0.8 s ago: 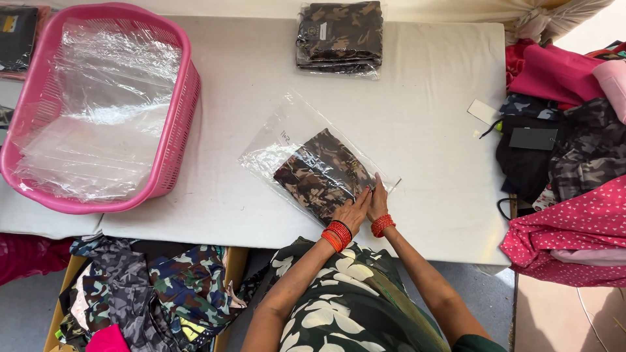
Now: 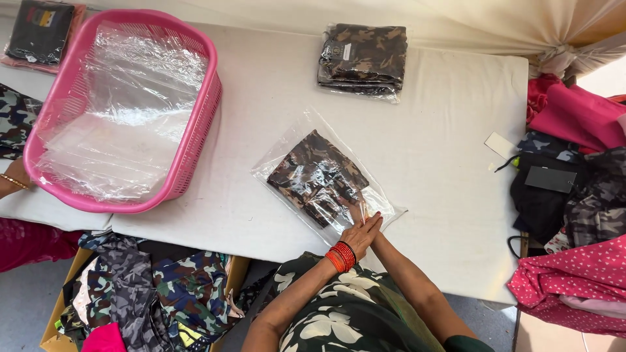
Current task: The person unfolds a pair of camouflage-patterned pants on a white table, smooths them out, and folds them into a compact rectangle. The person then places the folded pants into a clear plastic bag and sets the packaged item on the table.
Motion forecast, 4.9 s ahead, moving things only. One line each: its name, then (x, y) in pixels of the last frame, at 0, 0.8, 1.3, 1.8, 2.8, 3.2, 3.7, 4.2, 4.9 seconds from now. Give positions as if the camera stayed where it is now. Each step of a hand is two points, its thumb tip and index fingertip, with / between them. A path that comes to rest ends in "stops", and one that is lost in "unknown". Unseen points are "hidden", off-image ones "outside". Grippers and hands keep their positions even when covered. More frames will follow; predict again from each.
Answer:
folded camouflage pants: (316, 177) (306, 168) (304, 171) (351, 178) (346, 189) (346, 195) (347, 193) (346, 194) (380, 233)
clear plastic bag: (325, 183) (321, 187) (319, 186) (353, 197) (350, 194) (348, 195) (348, 194) (348, 194) (381, 226)
left hand: (359, 242)/(380, 216) (326, 229)/(327, 206) (316, 247)/(327, 229) (297, 236)/(313, 228) (303, 229)/(311, 225) (308, 211)/(307, 218) (352, 248)/(359, 221) (348, 228)/(358, 213) (352, 224)/(364, 209)
right hand: (340, 198)/(349, 185) (394, 200)/(392, 196) (375, 181)/(383, 171) (406, 242)/(403, 237) (394, 235)/(391, 234) (394, 215)/(394, 229) (392, 212)/(392, 230) (388, 214)/(392, 222) (457, 213)/(450, 203)

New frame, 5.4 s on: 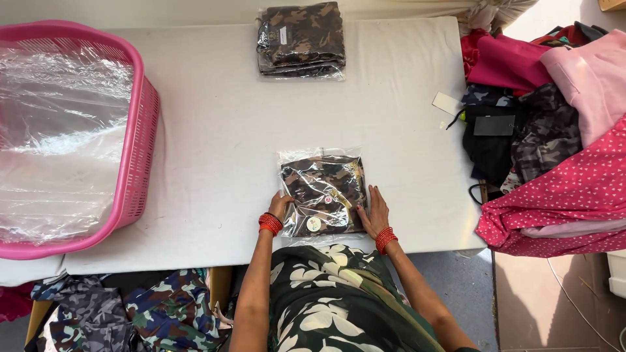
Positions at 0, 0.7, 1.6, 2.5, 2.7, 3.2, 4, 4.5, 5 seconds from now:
folded camouflage pants: (324, 195) (326, 198) (296, 26) (295, 47) (295, 49) (300, 56) (350, 44) (406, 54) (414, 34)
clear plastic bag: (323, 193) (325, 195) (294, 25) (294, 46) (295, 48) (300, 55) (350, 44) (406, 54) (414, 34)
stack of bagged camouflage pants: (292, 39) (292, 39) (292, 39) (292, 39) (292, 39) (291, 53) (344, 35) (399, 48) (408, 18)
left hand: (292, 196)/(290, 194) (300, 213)/(285, 205) (268, 51)/(262, 42) (291, 83)/(285, 61) (291, 86)/(283, 67) (272, 89)/(251, 87) (313, 124)/(294, 110) (312, 122)/(293, 109) (317, 119)/(298, 105)
right hand: (358, 205)/(372, 183) (352, 207)/(357, 200) (321, 43)/(328, 27) (310, 69)/(319, 51) (317, 73)/(324, 55) (322, 67)/(334, 80) (374, 55)/(378, 61) (430, 65)/(439, 69) (377, 54)/(390, 32)

